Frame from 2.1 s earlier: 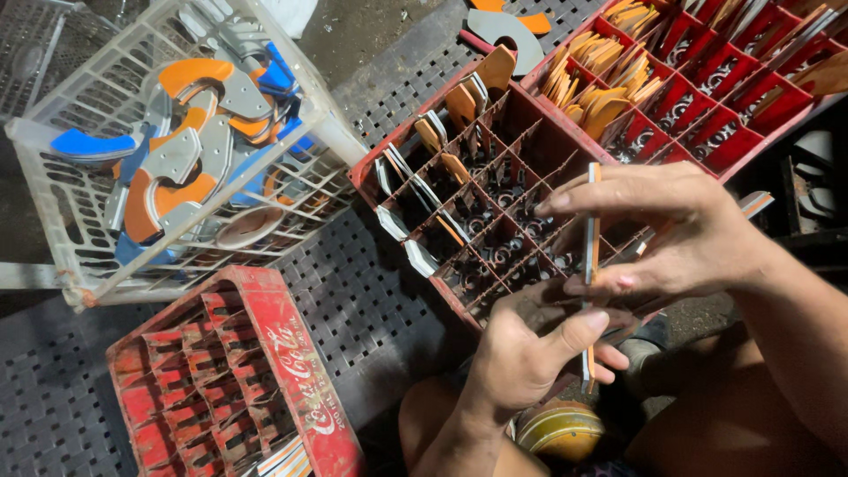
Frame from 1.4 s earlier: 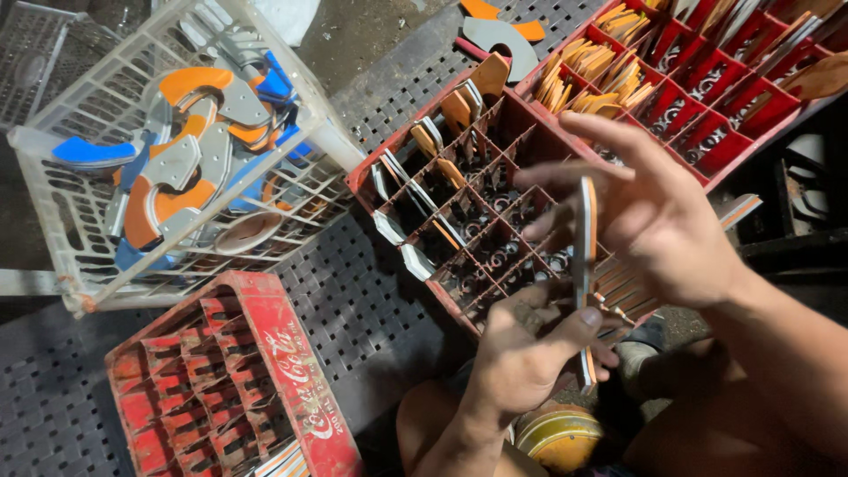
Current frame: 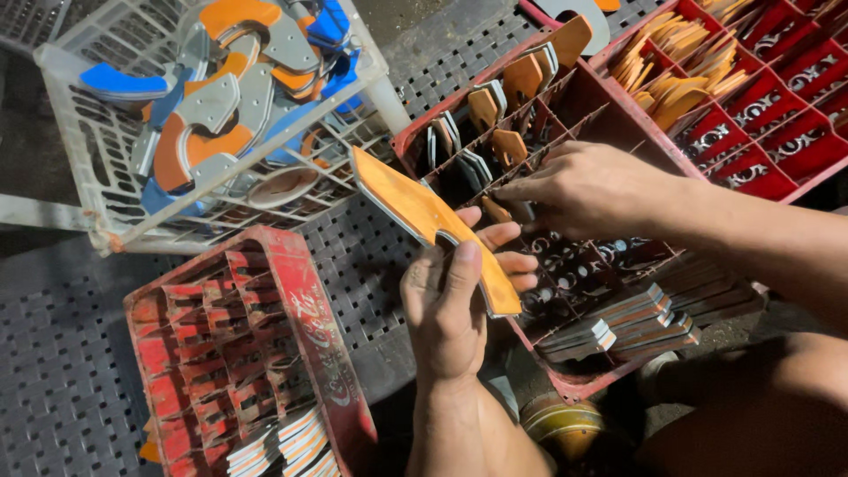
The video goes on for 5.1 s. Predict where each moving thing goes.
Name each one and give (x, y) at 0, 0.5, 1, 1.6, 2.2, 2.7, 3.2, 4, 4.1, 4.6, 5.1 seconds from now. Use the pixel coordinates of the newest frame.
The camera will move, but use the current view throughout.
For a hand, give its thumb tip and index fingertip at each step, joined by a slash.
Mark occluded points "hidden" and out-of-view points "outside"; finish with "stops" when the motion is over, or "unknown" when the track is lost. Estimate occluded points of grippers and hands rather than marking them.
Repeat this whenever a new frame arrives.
stack of curved grey and orange plates: (435, 225) (553, 221) (650, 251) (646, 257) (653, 279) (657, 268) (651, 275) (648, 286) (646, 286) (669, 286) (711, 308)
curved grey plate: (519, 209) (688, 178) hidden hidden hidden hidden hidden hidden hidden hidden hidden
left hand: (464, 244)/(473, 210) (558, 255)/(554, 231) (632, 283)/(634, 257) (644, 287)/(646, 247) (646, 309)/(649, 288) (656, 298)/(663, 272) (659, 301)/(662, 298) (649, 310)/(654, 307) (648, 312)/(656, 307) (664, 313)/(663, 308) (590, 284)/(701, 343)
right hand: (537, 223)/(492, 191) (734, 200)/(685, 116) (695, 247)/(657, 169) (677, 247)/(638, 180) (670, 308)/(664, 151) (725, 289)/(683, 140) (655, 251)/(619, 186) (670, 302)/(631, 184) (668, 302)/(629, 183) (839, 104)/(668, 197) outside/(759, 244)

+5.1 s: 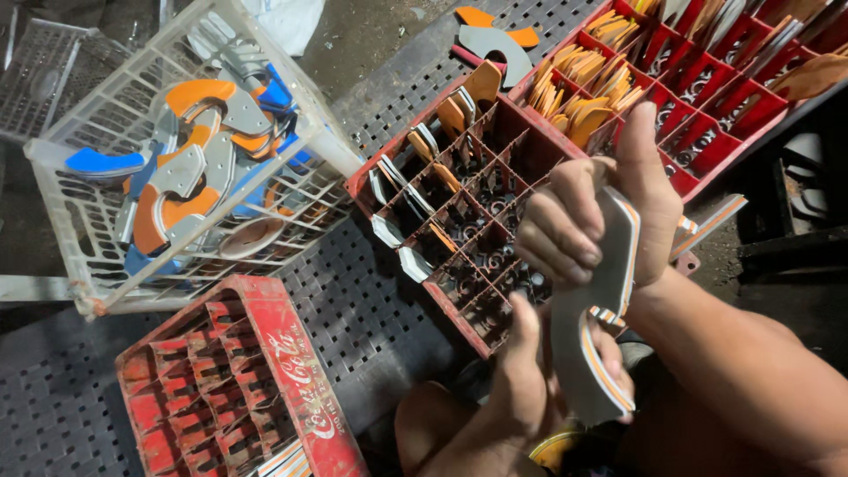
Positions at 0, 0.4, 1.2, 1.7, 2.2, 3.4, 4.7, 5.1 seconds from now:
stack of curved grey and orange plates: (594, 302) (536, 276) (540, 283) (561, 301) (543, 294) (521, 264) (547, 269) (537, 284)
left hand: (503, 295)/(603, 336) (436, 307)/(537, 332) (491, 289)/(544, 332) (562, 313)/(559, 294) (487, 290)/(531, 283) (460, 290)/(526, 311) (569, 293)/(550, 286) (548, 275)/(529, 256)
right hand: (654, 113)/(609, 242) (633, 124)/(539, 221) (600, 122)/(558, 228) (637, 130)/(586, 263) (642, 132)/(570, 246) (576, 90)/(543, 205) (607, 115)/(564, 203) (604, 139)/(561, 220)

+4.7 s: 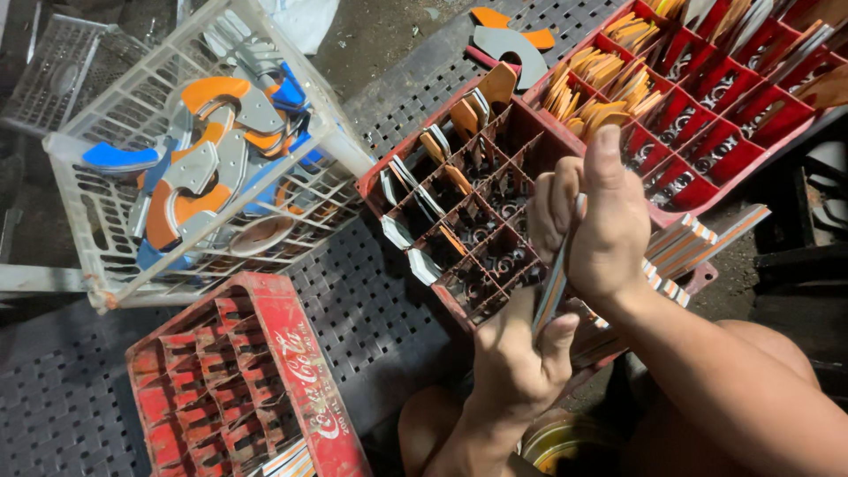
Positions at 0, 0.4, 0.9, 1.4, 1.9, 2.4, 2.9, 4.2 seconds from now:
stack of curved grey and orange plates: (554, 281) (544, 296) (539, 285) (559, 317) (521, 288) (555, 362) (542, 366) (525, 355)
left hand: (576, 307)/(557, 298) (555, 287)/(536, 266) (487, 260)/(530, 277) (586, 335)/(571, 336) (477, 298)/(476, 300) (502, 392)/(525, 362) (492, 389)/(505, 372) (486, 376)/(488, 369)
right hand: (622, 127)/(574, 214) (618, 152)/(570, 232) (628, 134)/(548, 239) (608, 161)/(560, 270) (545, 278)/(545, 259) (651, 380)/(588, 342) (602, 392)/(574, 363) (549, 375)/(570, 351)

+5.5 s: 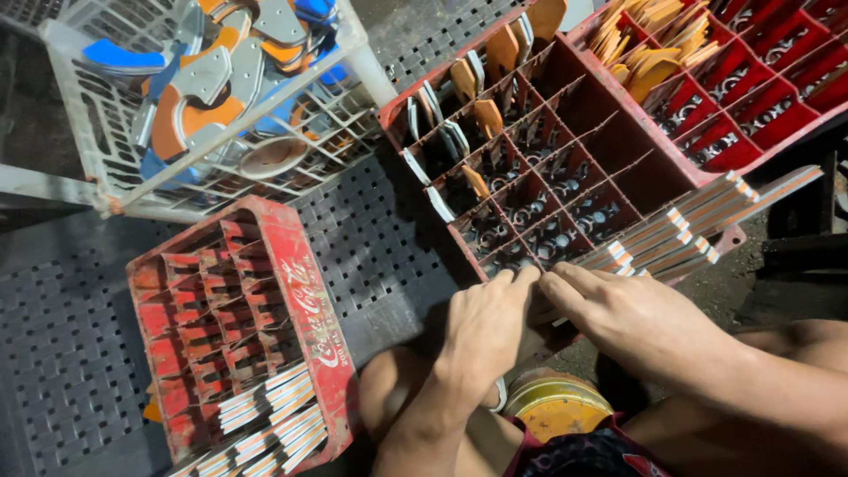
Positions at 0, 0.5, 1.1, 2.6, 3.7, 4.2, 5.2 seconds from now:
stack of curved grey and orange plates: hidden (433, 213) (434, 214) (545, 215) (597, 279) (599, 286) (596, 293)
left hand: (514, 299)/(529, 276) (446, 250)/(419, 198) (445, 237)/(426, 200) (483, 249)/(427, 188) (603, 307)/(620, 284) (606, 319)/(620, 279) (614, 325)/(628, 290)
right hand: (586, 321)/(544, 272) (497, 231)/(468, 160) (468, 233)/(430, 192) (576, 239)/(547, 170) (594, 294)/(571, 199) (591, 267)/(556, 205) (601, 258)/(568, 192)

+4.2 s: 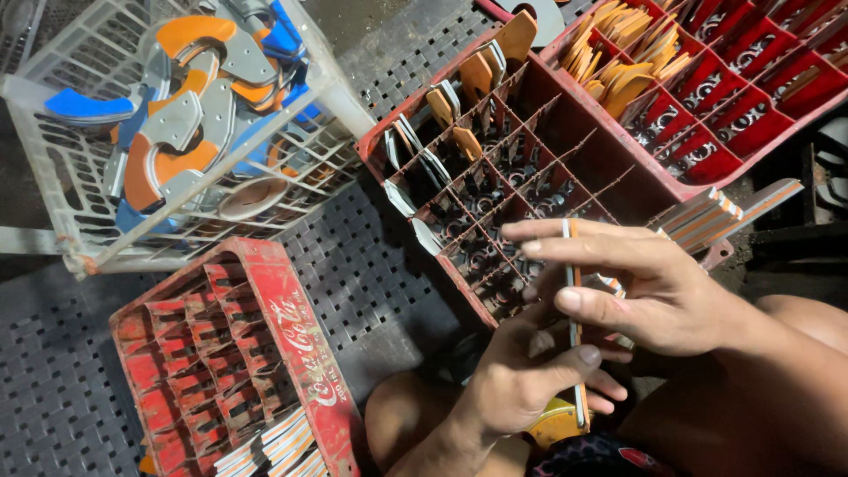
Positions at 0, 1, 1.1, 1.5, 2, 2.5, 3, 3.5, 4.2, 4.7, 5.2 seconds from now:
stack of curved grey and orange plates: (576, 325) (575, 330) (572, 331) (574, 330) (580, 335) (597, 342) (627, 353) (623, 369) (288, 337) (291, 281) (363, 243)
curved grey plate: (427, 237) (427, 237) (427, 237) (427, 237) (427, 237) (427, 237) (427, 237) (427, 237) (418, 243) (411, 247) (466, 169)
left hand: (589, 351)/(600, 305) (597, 356)/(609, 316) (602, 358)/(611, 321) (587, 363)/(602, 328) (591, 354)/(601, 342) (605, 364)/(610, 345) (613, 362)/(594, 322) (574, 318)/(625, 355) (333, 334)/(327, 277) (323, 278)/(306, 238) (383, 260)/(373, 235)
right hand: (566, 306)/(524, 246) (577, 294)/(538, 224) (570, 293)/(533, 228) (588, 348)/(547, 226) (601, 331)/(542, 239) (642, 245)/(582, 278) (741, 189)/(646, 308) (716, 187)/(628, 305) (445, 277)/(406, 225) (423, 269)/(392, 240) (480, 217)/(444, 165)

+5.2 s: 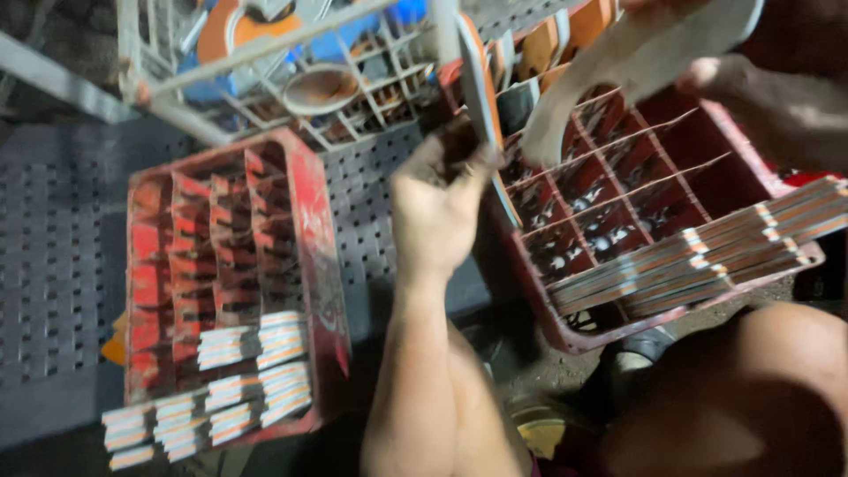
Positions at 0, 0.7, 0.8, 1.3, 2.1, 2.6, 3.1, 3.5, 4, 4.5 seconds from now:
stack of curved grey and orange plates: (485, 117) (723, 151) (727, 153) (727, 156) (772, 181) (783, 177) (765, 195) (812, 225) (843, 250) outside
left hand: (493, 148)/(486, 124) (685, 176)/(683, 129) (690, 177)/(688, 129) (710, 189)/(705, 141) (755, 213)/(771, 172) (759, 217)/(772, 172) (771, 230)/(773, 200) (787, 262)/(774, 228) (702, 234)/(749, 279) (796, 185)/(786, 216)
right hand: (644, 102)/(624, 32) (784, 151)/(758, 61) (785, 150)/(758, 61) (781, 122)/(738, 60) (822, 192)/outside (847, 133)/(817, 15) outside/(819, 39) outside outside outside

